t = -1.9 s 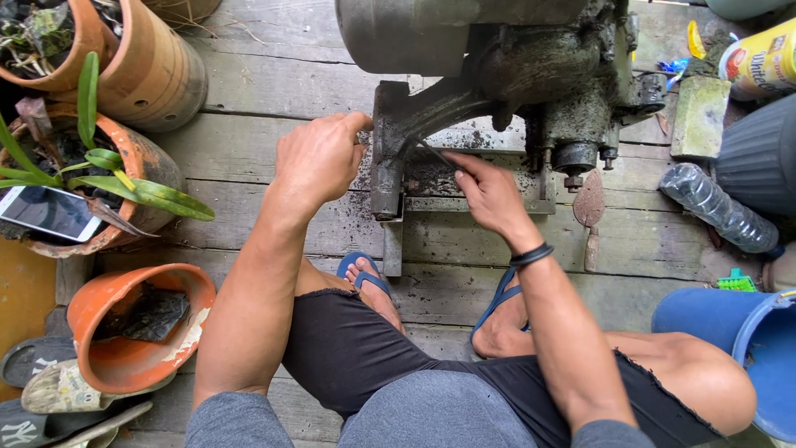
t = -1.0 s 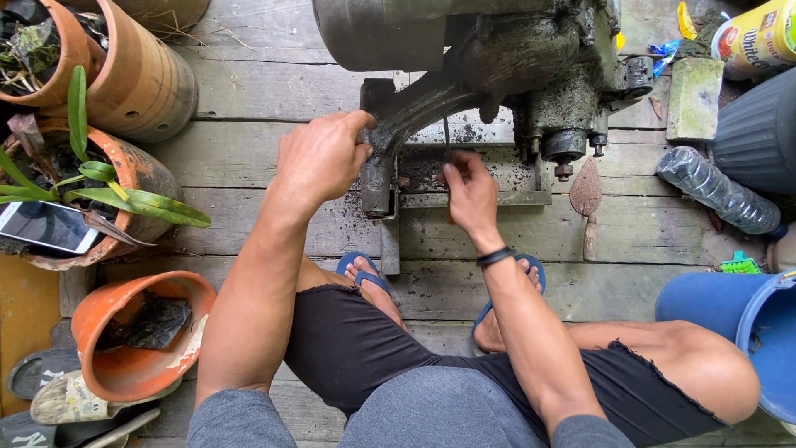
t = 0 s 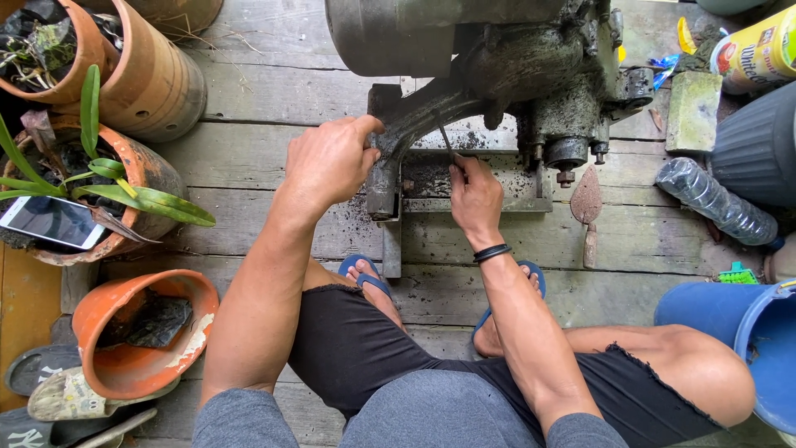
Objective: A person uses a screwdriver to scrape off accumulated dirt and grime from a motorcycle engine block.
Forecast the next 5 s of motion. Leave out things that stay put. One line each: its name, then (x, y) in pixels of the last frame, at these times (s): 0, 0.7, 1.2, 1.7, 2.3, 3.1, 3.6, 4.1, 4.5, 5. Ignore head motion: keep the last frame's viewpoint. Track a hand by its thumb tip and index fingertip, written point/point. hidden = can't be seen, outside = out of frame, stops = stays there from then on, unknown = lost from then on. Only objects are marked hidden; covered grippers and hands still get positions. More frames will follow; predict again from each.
orange-handled screwdriver: (458, 168) (463, 165) (467, 176) (438, 191) (443, 190) (462, 212) (457, 162) (460, 155) (463, 163) (463, 148)
right hand: (457, 165)/(456, 163) (462, 161)/(456, 151) (474, 178)/(466, 169) (442, 170)/(432, 156) (448, 172)/(441, 158) (466, 194)/(454, 186) (459, 156)/(454, 144) (461, 148)/(455, 136) (461, 157)/(459, 147) (461, 139)/(462, 130)

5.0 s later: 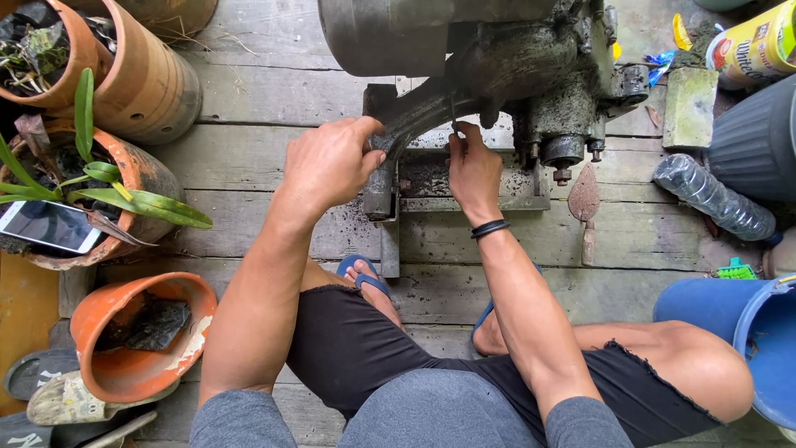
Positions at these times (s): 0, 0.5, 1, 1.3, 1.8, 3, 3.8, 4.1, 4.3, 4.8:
orange-handled screwdriver: (459, 144) (467, 162) (487, 163) (485, 151) (483, 159) (479, 169) (456, 180) (460, 170) (474, 178) (662, 177)
left hand: (373, 154)/(376, 134) (374, 154)/(378, 136) (377, 154)/(381, 134) (377, 154)/(380, 134) (376, 153)/(381, 134) (374, 151)/(380, 135) (371, 155)/(375, 138) (377, 154)/(372, 156) (381, 151)/(377, 148) (407, 175)/(410, 149)
right hand: (457, 136)/(457, 126) (469, 152)/(458, 142) (487, 160)/(479, 142) (486, 145)/(469, 128) (485, 152)/(470, 128) (477, 166)/(471, 151) (455, 179)/(448, 166) (448, 161)/(439, 150) (462, 174)/(454, 165) (637, 168)/(629, 152)

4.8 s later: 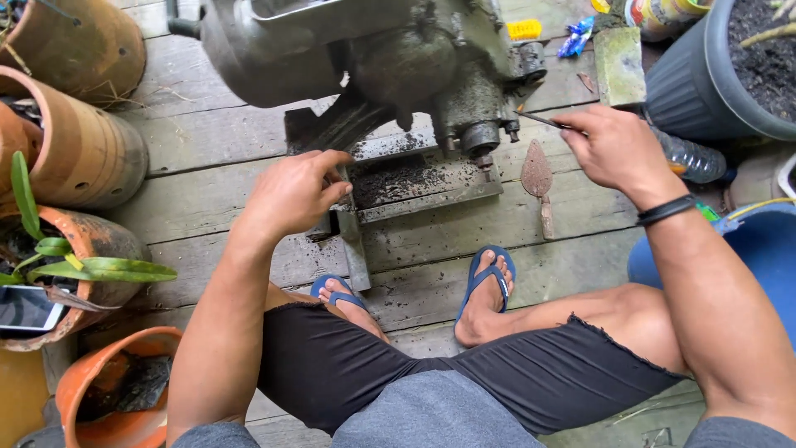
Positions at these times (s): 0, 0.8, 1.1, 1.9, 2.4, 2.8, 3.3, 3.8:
orange-handled screwdriver: (595, 138) (572, 130) (566, 129) (539, 139) (538, 137) (538, 139) (535, 147) (536, 147)
left hand: (342, 188)/(343, 162) (372, 175)/(379, 154) (372, 177)/(378, 157) stops
right hand: (569, 134)/(559, 120) (547, 116)/(540, 111) (546, 115)/(535, 112) (531, 126)/(517, 120) (531, 124)/(516, 121) (529, 125)/(515, 122) (528, 132)/(513, 132) (525, 127)/(512, 125)

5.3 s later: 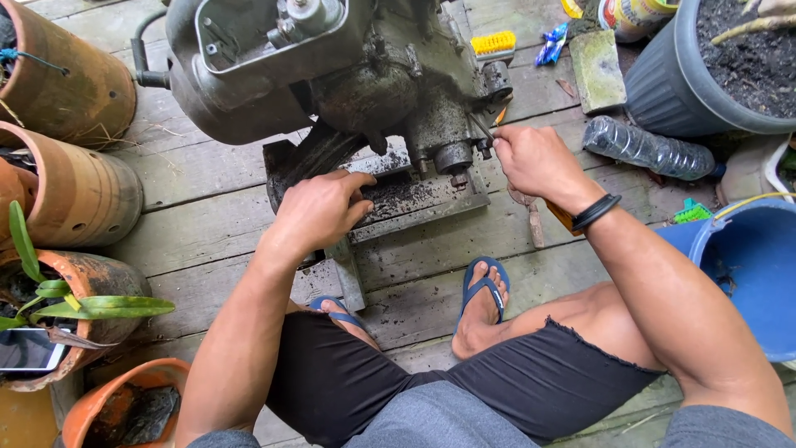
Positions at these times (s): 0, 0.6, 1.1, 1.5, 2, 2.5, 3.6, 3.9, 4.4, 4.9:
orange-handled screwdriver: (519, 167) (518, 164) (518, 161) (523, 158) (517, 170) (483, 197) (613, 75) (608, 67) (611, 40) (606, 32)
left hand: (363, 205)/(368, 183) (364, 205)/(371, 182) (365, 204)/(371, 181) (364, 205)/(369, 183) (372, 192)/(371, 188) (409, 183)/(409, 175) (364, 180)/(361, 177) (357, 185)/(354, 168) (357, 186)/(358, 167) (364, 192)/(358, 194)
right hand: (504, 142)/(495, 142) (500, 136)/(490, 137) (501, 137)/(494, 137) (507, 129)/(499, 125) (484, 154)/(472, 148) (452, 187)/(443, 187) (562, 66)/(562, 61) (563, 61)/(555, 60) (550, 43)/(545, 43) (546, 43)/(548, 41)

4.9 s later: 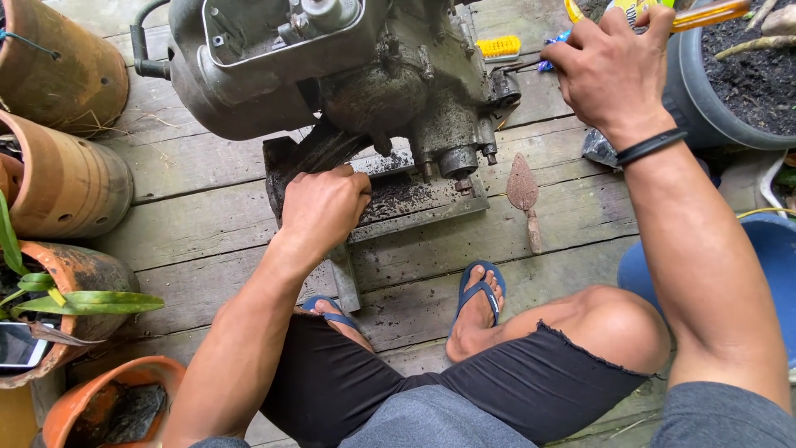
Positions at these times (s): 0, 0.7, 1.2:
left hand: (363, 193)/(357, 195) (364, 195)/(364, 181) (370, 200)/(372, 181)

